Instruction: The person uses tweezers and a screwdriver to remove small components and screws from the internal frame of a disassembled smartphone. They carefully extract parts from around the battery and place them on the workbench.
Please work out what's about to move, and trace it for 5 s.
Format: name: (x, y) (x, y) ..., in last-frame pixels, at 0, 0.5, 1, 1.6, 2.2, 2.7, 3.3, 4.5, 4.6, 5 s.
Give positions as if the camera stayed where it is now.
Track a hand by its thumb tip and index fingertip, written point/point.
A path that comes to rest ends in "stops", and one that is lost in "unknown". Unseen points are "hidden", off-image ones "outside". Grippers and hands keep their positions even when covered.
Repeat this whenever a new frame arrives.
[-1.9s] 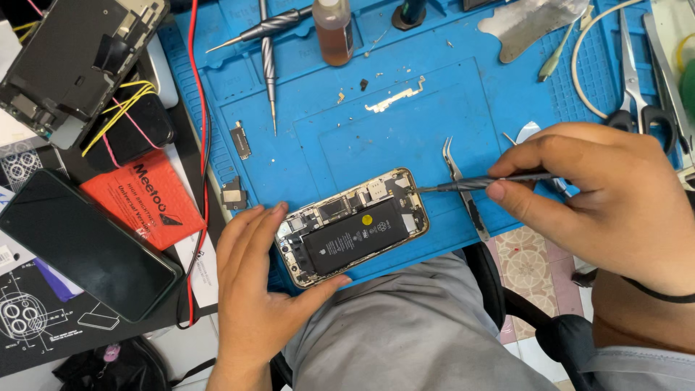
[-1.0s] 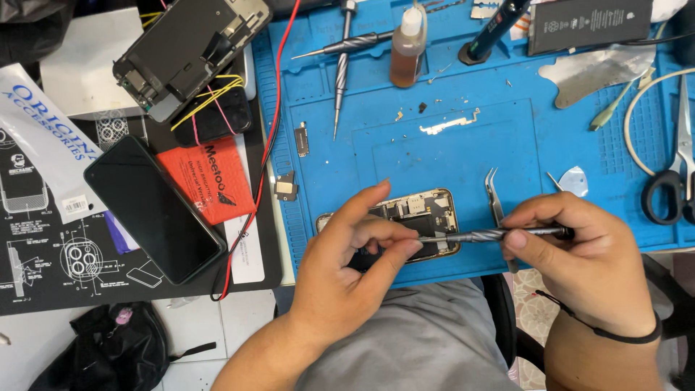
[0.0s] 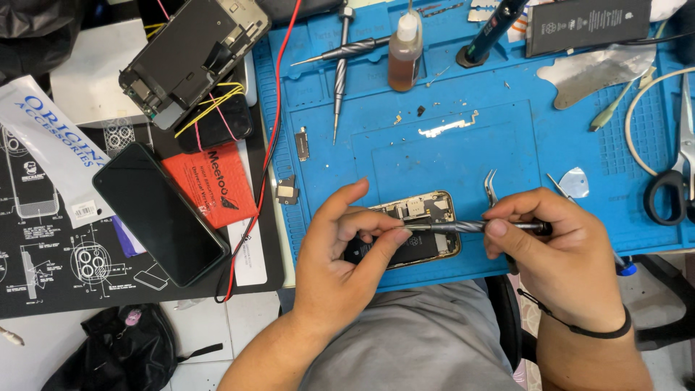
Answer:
grey screwdriver with black cap: (474, 227) (518, 205) (523, 202) (604, 215) (555, 207) (575, 195) (604, 179) (565, 170) stops
curved metal tweezers: (498, 215) (498, 215) (498, 215) (498, 215) (498, 215) (498, 215) (498, 215) (504, 261) (506, 259) (494, 257)
left hand: (400, 239)/(364, 183) (307, 201)/(262, 139) (311, 199)/(271, 129) (346, 290)/(317, 215) (355, 283)/(309, 210) (355, 285)/(314, 222) stops
right hand: (494, 229)/(493, 216) (543, 205)/(539, 202) (549, 202)/(544, 201) (622, 241)/(633, 234) (559, 229)/(579, 216) (570, 206)/(584, 210) (611, 207)/(633, 208) (522, 267)/(510, 250) (500, 276)/(503, 249) (490, 271)/(494, 248)

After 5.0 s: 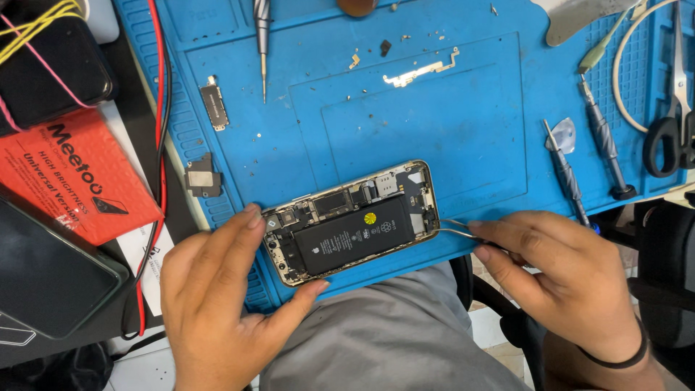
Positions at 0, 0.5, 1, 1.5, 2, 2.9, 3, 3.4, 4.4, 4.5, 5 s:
grey screwdriver with blue cap: (568, 177) (568, 177) (568, 177) (568, 177) (568, 177) (568, 177) (568, 177) (568, 177) (613, 189) (606, 185) (630, 255)
curved metal tweezers: (489, 241) (492, 238) (493, 242) (485, 256) (470, 248) (481, 261) (494, 259) (417, 244) (477, 180) stops
opened smartphone with exposed battery: (350, 223) (348, 222) (349, 224) (350, 225) (347, 223) (342, 221) (347, 223) (279, 249) (350, 218) stops
left hand: (317, 280)/(255, 217) (316, 279)/(257, 223) (315, 283)/(259, 223) (319, 285)/(265, 228) (318, 286)/(266, 229) (412, 306)/(446, 215) (410, 299)/(445, 219) (333, 286)/(331, 227) (416, 283)/(431, 205) stops
right hand: (479, 253)/(486, 227) (477, 251)/(480, 220) (482, 256)/(489, 230) (472, 265)/(480, 242) (464, 259)/(475, 234) (474, 270)/(494, 255) (491, 270)/(512, 254) (449, 273)/(454, 254) (590, 217)/(613, 196) (584, 215)/(610, 199) (614, 273)/(627, 242)

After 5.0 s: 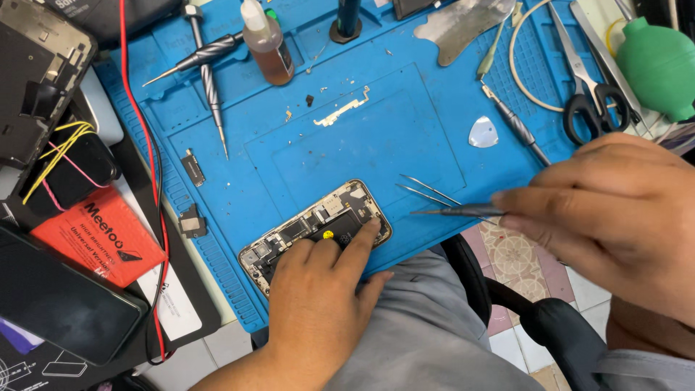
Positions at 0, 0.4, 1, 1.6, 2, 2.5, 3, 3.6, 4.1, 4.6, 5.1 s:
grey screwdriver with blue cap: (486, 210) (408, 230) hidden hidden hidden hidden (451, 219) (420, 227) (414, 223) (405, 229) (389, 232)
opened smartphone with exposed battery: (315, 240) (314, 237) (313, 236) (310, 212) (308, 212) (314, 241) stops
left hand: (385, 281)/(373, 220) (382, 281)/(371, 220) (379, 277)/(365, 231) (361, 254)/(350, 226) (352, 266)/(340, 233) (380, 278)/(367, 220) stops
right hand: (508, 229)/(502, 202) (442, 249)/(428, 228) (414, 247)/(412, 235) (382, 286)/(358, 255) (397, 290)/(392, 249) (442, 261)/(408, 242) (463, 229)/(465, 208) (436, 241)/(438, 226) (433, 234)/(438, 223) (436, 252)/(434, 233) (429, 260)/(413, 238)

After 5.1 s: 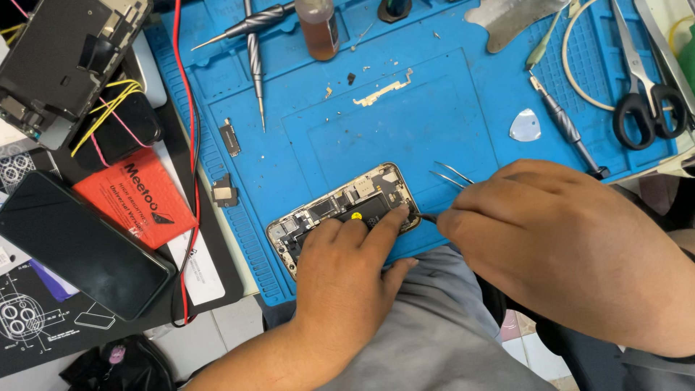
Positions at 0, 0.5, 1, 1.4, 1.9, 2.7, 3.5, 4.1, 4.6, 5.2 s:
grey screwdriver with blue cap: (431, 218) (472, 210) (508, 202) (510, 208) (493, 200) (542, 175) (517, 155) (501, 136) (492, 139) (492, 139)
left hand: (408, 268)/(400, 208) (408, 266)/(400, 207) (414, 270)/(396, 206) (410, 246)/(392, 191) (364, 204)/(342, 145) (330, 134)/(276, 46) (359, 273)/(363, 168) (363, 272)/(364, 180) (344, 278)/(304, 200) (404, 276)/(416, 200)
right hand: (467, 254)/(453, 229) (474, 259)/(451, 233) (529, 213)/(529, 191) (530, 214)/(536, 197) (510, 210)/(517, 189) (558, 184)/(572, 173) (516, 174)/(527, 151) (494, 184)/(510, 160) (456, 227)/(459, 182) (446, 249)/(451, 226)

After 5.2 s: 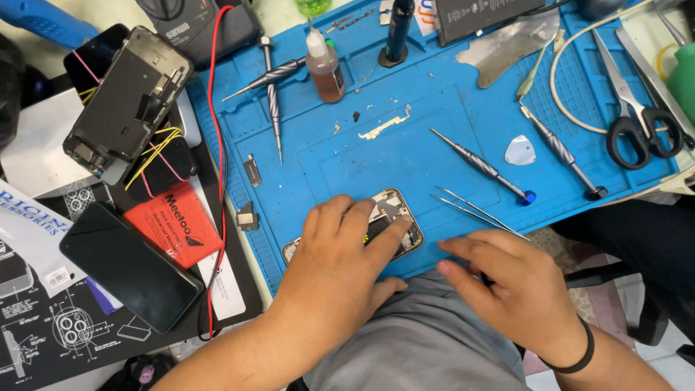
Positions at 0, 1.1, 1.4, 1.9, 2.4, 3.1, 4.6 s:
curved metal tweezers: (482, 215) (475, 217) (470, 246) (451, 273) (452, 274) (447, 278) (476, 270)
left hand: (400, 294)/(407, 222) (405, 269)/(406, 233) (406, 268)/(407, 231) (405, 266)/(406, 229) (404, 266)/(405, 229) (404, 267)/(404, 228) (391, 248)/(398, 219)
right hand: (441, 269)/(445, 247) (469, 235)/(476, 207) (471, 260)/(475, 242) (454, 286)/(453, 267) (454, 288)/(451, 268) (441, 283)/(448, 267) (464, 268)/(461, 248)

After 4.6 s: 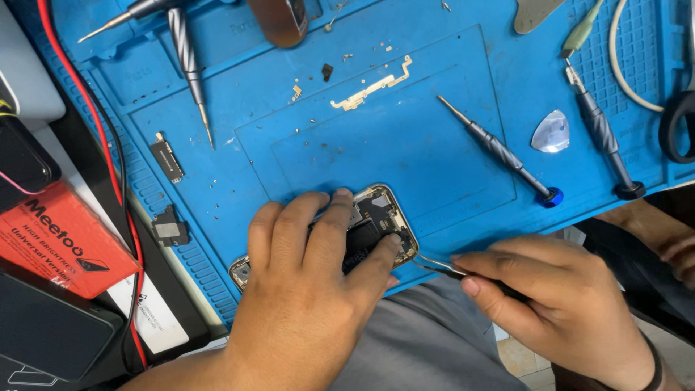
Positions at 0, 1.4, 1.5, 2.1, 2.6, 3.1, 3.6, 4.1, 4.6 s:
curved metal tweezers: (472, 277) (453, 290) (450, 298) (448, 292) (445, 297) (436, 301) (436, 302) (454, 295) (460, 284)
left hand: (383, 277)/(393, 238) (378, 278)/(392, 235) (384, 284)/(394, 236) (395, 294)/(395, 244) (394, 295)/(395, 246) (393, 297)/(396, 246) stops
right hand: (466, 286)/(462, 261) (445, 295)/(461, 288) (442, 304)/(458, 290) (449, 304)/(460, 292) (439, 302)/(451, 293) (426, 301)/(440, 301) (423, 301)/(438, 299) (445, 298)/(458, 288) (450, 287)/(465, 274)

